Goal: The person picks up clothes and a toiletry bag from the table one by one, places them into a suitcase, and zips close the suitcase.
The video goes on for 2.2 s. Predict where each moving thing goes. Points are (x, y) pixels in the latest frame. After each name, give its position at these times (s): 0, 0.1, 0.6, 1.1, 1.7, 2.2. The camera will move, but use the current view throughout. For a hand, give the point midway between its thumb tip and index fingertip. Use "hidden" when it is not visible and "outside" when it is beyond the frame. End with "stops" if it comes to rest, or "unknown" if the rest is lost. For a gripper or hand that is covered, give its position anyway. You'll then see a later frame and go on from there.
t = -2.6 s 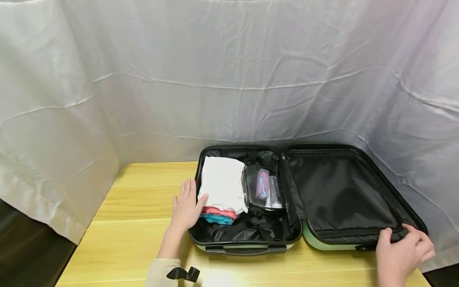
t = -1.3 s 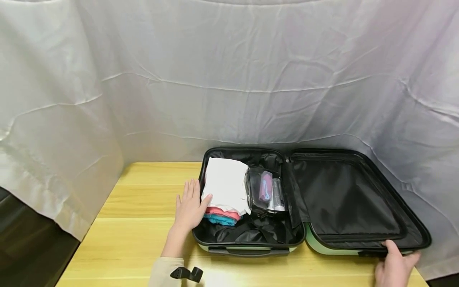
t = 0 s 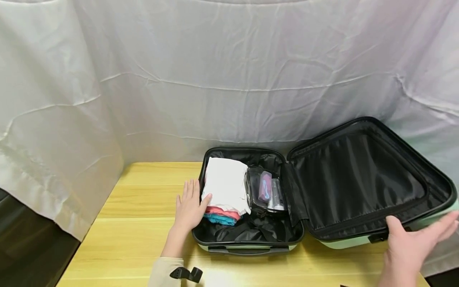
mint green hard-shell suitcase: (301, 195) (301, 195) (301, 190) (300, 185) (290, 180) hidden
right hand: (425, 218) (424, 215) (414, 204) (391, 192) (341, 186) unknown

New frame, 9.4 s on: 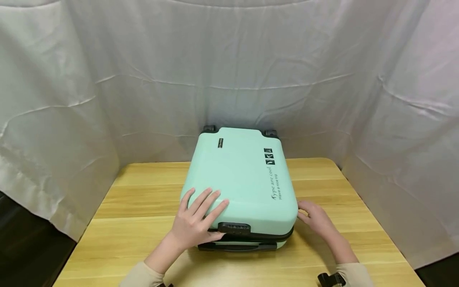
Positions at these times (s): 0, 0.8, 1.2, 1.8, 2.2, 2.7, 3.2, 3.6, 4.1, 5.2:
right hand: (294, 210) (292, 210) (290, 211) (297, 211) (296, 209) (298, 214) (299, 219) (298, 223) (300, 230) (288, 247)

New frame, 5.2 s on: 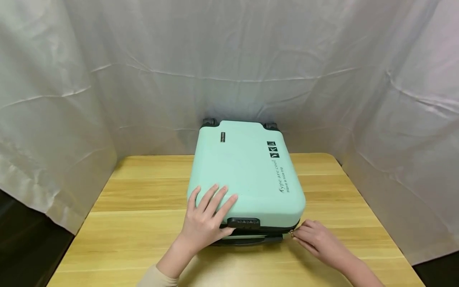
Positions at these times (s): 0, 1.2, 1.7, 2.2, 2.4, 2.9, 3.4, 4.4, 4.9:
right hand: (294, 238) (276, 242) (281, 243) (281, 241) (279, 241) (274, 240) (274, 240) (259, 243) (260, 242)

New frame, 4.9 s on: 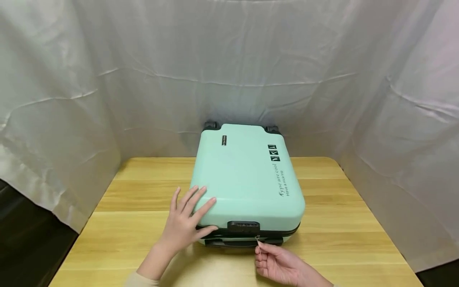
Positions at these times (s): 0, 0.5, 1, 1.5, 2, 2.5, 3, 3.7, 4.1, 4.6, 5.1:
left hand: (218, 213) (200, 205) (200, 203) (202, 202) (211, 204) (212, 204) (212, 204) (208, 205) (202, 209) (223, 237) (237, 254)
right hand: (260, 245) (260, 245) (260, 245) (260, 245) (260, 245) (253, 245) (244, 245) (246, 248) (252, 247) (268, 226) (285, 197)

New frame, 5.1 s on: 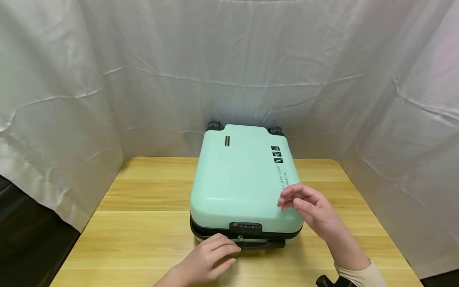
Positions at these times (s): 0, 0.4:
right hand: (289, 198) (273, 199)

